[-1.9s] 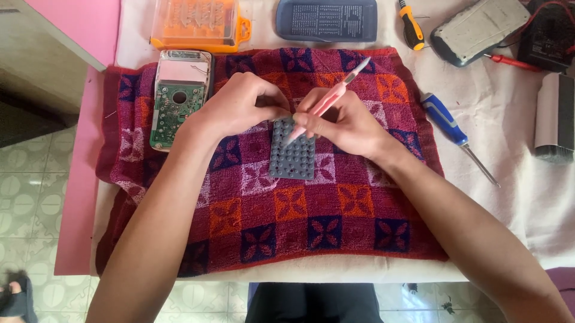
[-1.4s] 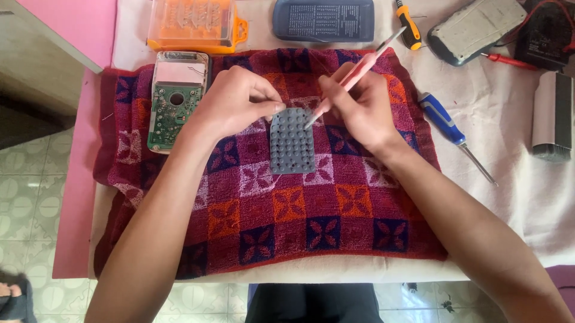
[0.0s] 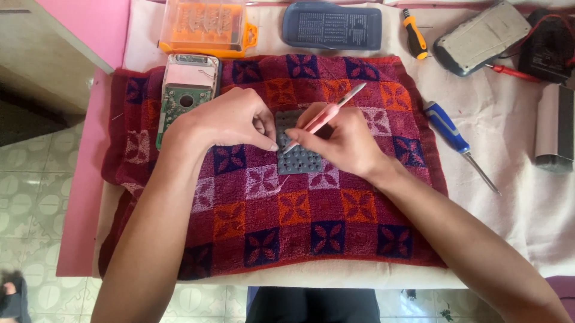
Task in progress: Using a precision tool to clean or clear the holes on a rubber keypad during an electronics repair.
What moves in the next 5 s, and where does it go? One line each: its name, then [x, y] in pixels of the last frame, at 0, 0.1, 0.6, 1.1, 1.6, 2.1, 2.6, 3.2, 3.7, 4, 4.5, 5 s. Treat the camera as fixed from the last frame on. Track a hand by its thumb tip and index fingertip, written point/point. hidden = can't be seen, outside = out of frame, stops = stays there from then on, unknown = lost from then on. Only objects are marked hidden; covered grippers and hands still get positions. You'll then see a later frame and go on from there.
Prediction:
pink pen-like precision tool: [326, 116] [333, 113] [331, 114] [334, 113] [327, 120] [333, 120] [325, 128] [333, 117] [333, 111] [334, 110] [331, 112] [333, 107]
right hand: [288, 132]/[293, 134] [294, 128]/[299, 131] [295, 125]/[301, 131] [297, 127]/[303, 130] [287, 135]/[293, 136] [296, 136]/[298, 137] [291, 145]/[293, 148] [298, 132]/[301, 136] [296, 126]/[299, 134] [296, 123]/[298, 133] [294, 130]/[294, 135] [299, 120]/[300, 127]

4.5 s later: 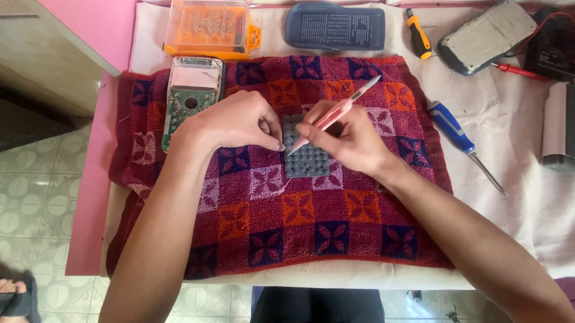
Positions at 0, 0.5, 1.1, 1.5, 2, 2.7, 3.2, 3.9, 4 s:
pink pen-like precision tool: [335, 113] [337, 108] [341, 105] [345, 102] [347, 104] [361, 96] [338, 111] [340, 116] [338, 117]
left hand: [285, 150]/[284, 144] [284, 151]/[283, 147] [284, 151]/[283, 147] [282, 151]/[282, 148] [286, 151]/[283, 149] [284, 150]/[282, 147] [283, 148]/[280, 147] [289, 137]/[297, 131] [290, 139]/[298, 133]
right hand: [298, 131]/[298, 136] [303, 120]/[304, 127] [309, 122]/[311, 130] [323, 116]/[327, 132] [323, 119]/[331, 133] [332, 103]/[339, 121] [315, 122]/[327, 136] [318, 127]/[326, 139] [313, 130]/[322, 141]

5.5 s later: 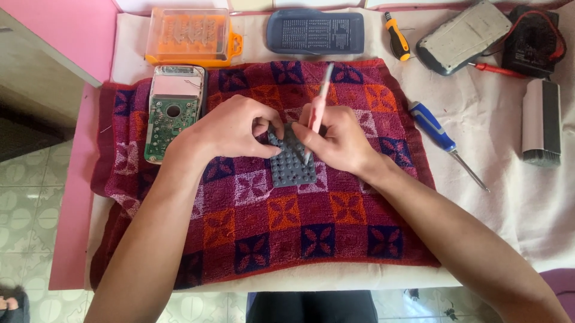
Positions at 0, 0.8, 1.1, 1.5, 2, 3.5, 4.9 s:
pink pen-like precision tool: [317, 113] [322, 108] [322, 109] [326, 107] [326, 105] [323, 108] [312, 120]
left hand: [275, 153]/[281, 137] [271, 151]/[280, 138] [271, 152]/[281, 137] [272, 153]/[281, 139] [272, 152]/[283, 137] [273, 152]/[284, 136] [277, 154]/[270, 143]
right hand: [295, 127]/[300, 139] [302, 125]/[310, 140] [302, 126]/[313, 140] [299, 123]/[302, 140] [303, 121]/[308, 140] [295, 123]/[299, 135] [283, 139]/[288, 147]

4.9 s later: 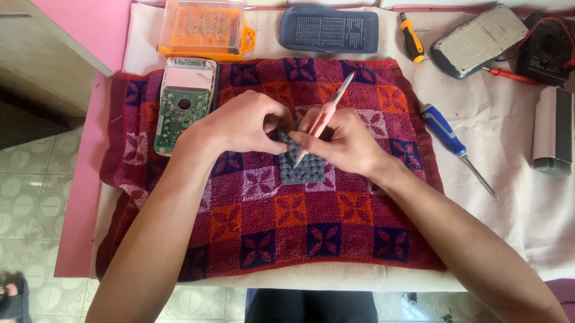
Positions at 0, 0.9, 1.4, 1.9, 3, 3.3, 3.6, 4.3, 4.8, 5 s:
pink pen-like precision tool: [323, 118] [323, 113] [326, 112] [327, 109] [332, 107] [325, 111] [324, 112] [322, 117] [329, 112] [329, 109]
left hand: [286, 151]/[279, 140] [284, 151]/[288, 137] [282, 149]/[290, 134] [282, 150]/[290, 137] [281, 151]/[289, 139] [283, 149]/[291, 136] [283, 149]/[287, 138] [289, 151]/[286, 140] [287, 152]/[278, 141] [285, 151]/[288, 139]
right hand: [294, 137]/[298, 145] [302, 137]/[312, 145] [303, 134]/[309, 143] [301, 127]/[303, 140] [304, 124]/[307, 136] [293, 131]/[296, 140] [292, 132]/[294, 138] [287, 134]/[291, 142] [294, 130]/[299, 140] [295, 126]/[301, 137]

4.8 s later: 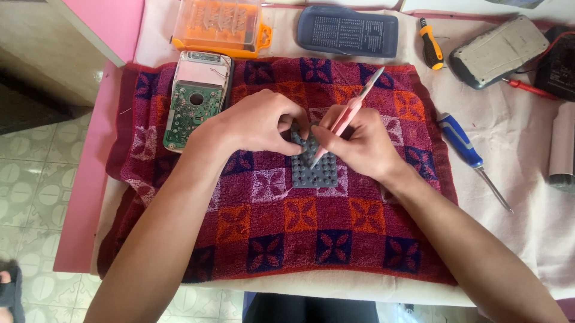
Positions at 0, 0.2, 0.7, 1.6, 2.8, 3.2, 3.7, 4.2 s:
pink pen-like precision tool: [347, 116] [348, 113] [345, 114] [346, 104] [341, 119] [338, 121] [338, 125] [333, 128]
left hand: [299, 154]/[291, 142] [297, 153]/[301, 141] [297, 152]/[305, 137] [295, 152]/[307, 138] [301, 152]/[295, 141] [303, 154]/[296, 141] [299, 152]/[304, 139] [300, 151]/[306, 137]
right hand: [309, 133]/[314, 142] [311, 128]/[316, 140] [312, 131]/[317, 141] [323, 119]/[328, 137] [305, 132]/[309, 143] [298, 135]/[303, 145] [303, 139]/[308, 151] [296, 143]/[300, 152]

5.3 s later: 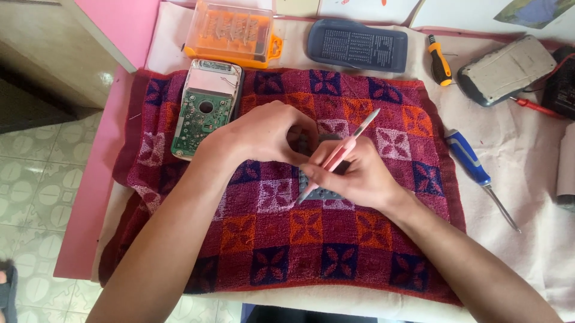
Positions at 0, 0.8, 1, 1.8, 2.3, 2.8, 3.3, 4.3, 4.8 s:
pink pen-like precision tool: [339, 155] [341, 152] [341, 153] [347, 146] [342, 151] [351, 139] [350, 141] [352, 143] [346, 148]
left hand: [313, 169]/[313, 155] [317, 171]/[316, 152] [315, 170]/[316, 153] [311, 165]/[312, 151] [311, 164]/[316, 150] [309, 162]/[307, 151] stops
right hand: [303, 171]/[307, 180] [306, 170]/[309, 178] [305, 171]/[311, 179] [308, 154]/[314, 166] [308, 164]/[316, 178] [316, 149]/[321, 163] [315, 151]/[319, 165] [317, 150]/[324, 165] [314, 159]/[325, 173]

